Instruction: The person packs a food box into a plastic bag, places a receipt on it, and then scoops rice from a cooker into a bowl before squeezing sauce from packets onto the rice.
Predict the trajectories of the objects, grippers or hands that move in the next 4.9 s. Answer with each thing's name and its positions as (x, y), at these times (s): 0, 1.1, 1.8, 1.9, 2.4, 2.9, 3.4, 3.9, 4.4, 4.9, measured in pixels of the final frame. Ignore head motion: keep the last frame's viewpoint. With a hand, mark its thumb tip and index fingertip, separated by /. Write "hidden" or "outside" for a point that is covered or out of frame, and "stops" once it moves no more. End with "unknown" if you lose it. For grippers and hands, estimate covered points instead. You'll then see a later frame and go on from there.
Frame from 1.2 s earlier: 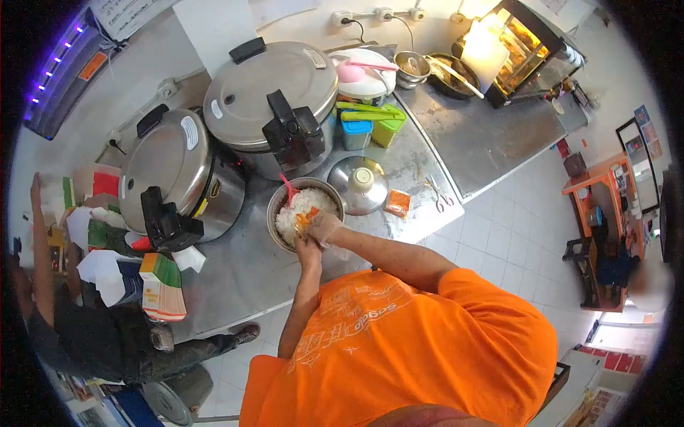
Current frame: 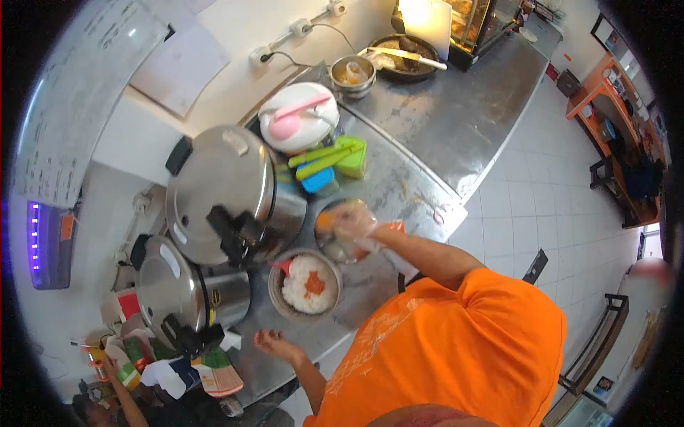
orange sauce packet: (393, 227) (392, 234) (381, 251) (374, 253) (357, 250) (361, 251) (358, 252) (373, 253) (393, 246) (415, 230)
pink-handled scissors: (431, 210) (430, 203) (396, 241) (376, 233) (378, 227) (405, 267) (403, 272) (407, 267) (417, 253) (430, 225)
left hand: (264, 332)/(260, 332) (383, 241)/(381, 245) (366, 247)/(366, 244) (359, 249)/(359, 245) (343, 255)/(350, 247) (342, 256)/(345, 245) (335, 259)/(345, 251) (348, 257)/(362, 248) (375, 246)/(384, 234) (402, 224)/(409, 220)
right hand: (335, 221)/(334, 222) (434, 210)/(436, 203) (387, 242)/(385, 226) (377, 239)/(375, 228) (371, 235)/(374, 228) (401, 280)/(410, 264) (404, 281)/(405, 270) (407, 274)/(412, 264) (417, 265)/(418, 253) (429, 235)/(429, 230)

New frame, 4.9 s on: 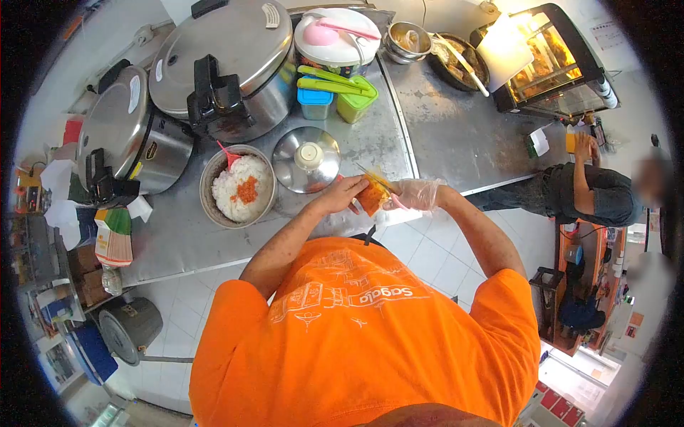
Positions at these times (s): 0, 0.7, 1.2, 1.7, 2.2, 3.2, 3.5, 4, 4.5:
orange sauce packet: (372, 196) (354, 193) (277, 190) (223, 202) (230, 192) (237, 193) (246, 191) (240, 187) (240, 184)
pink-handled scissors: (393, 196) (396, 184) (387, 191) (376, 200) (376, 200) hidden hidden hidden hidden
left hand: (366, 181)/(374, 183) (351, 191)/(354, 192) (261, 197)/(272, 188) (233, 207)/(237, 202) (238, 201)/(247, 203) (247, 196)/(253, 191) (247, 193)/(254, 188) (253, 192)/(260, 185) (233, 234)/(241, 235)
right hand: (386, 205)/(387, 202) (396, 187)/(404, 183) (376, 172)/(380, 166) (231, 196)/(240, 195) (239, 195)/(243, 189) (243, 197)/(249, 197) (251, 193)/(258, 186) (248, 194)/(252, 188) (245, 187)/(242, 180)

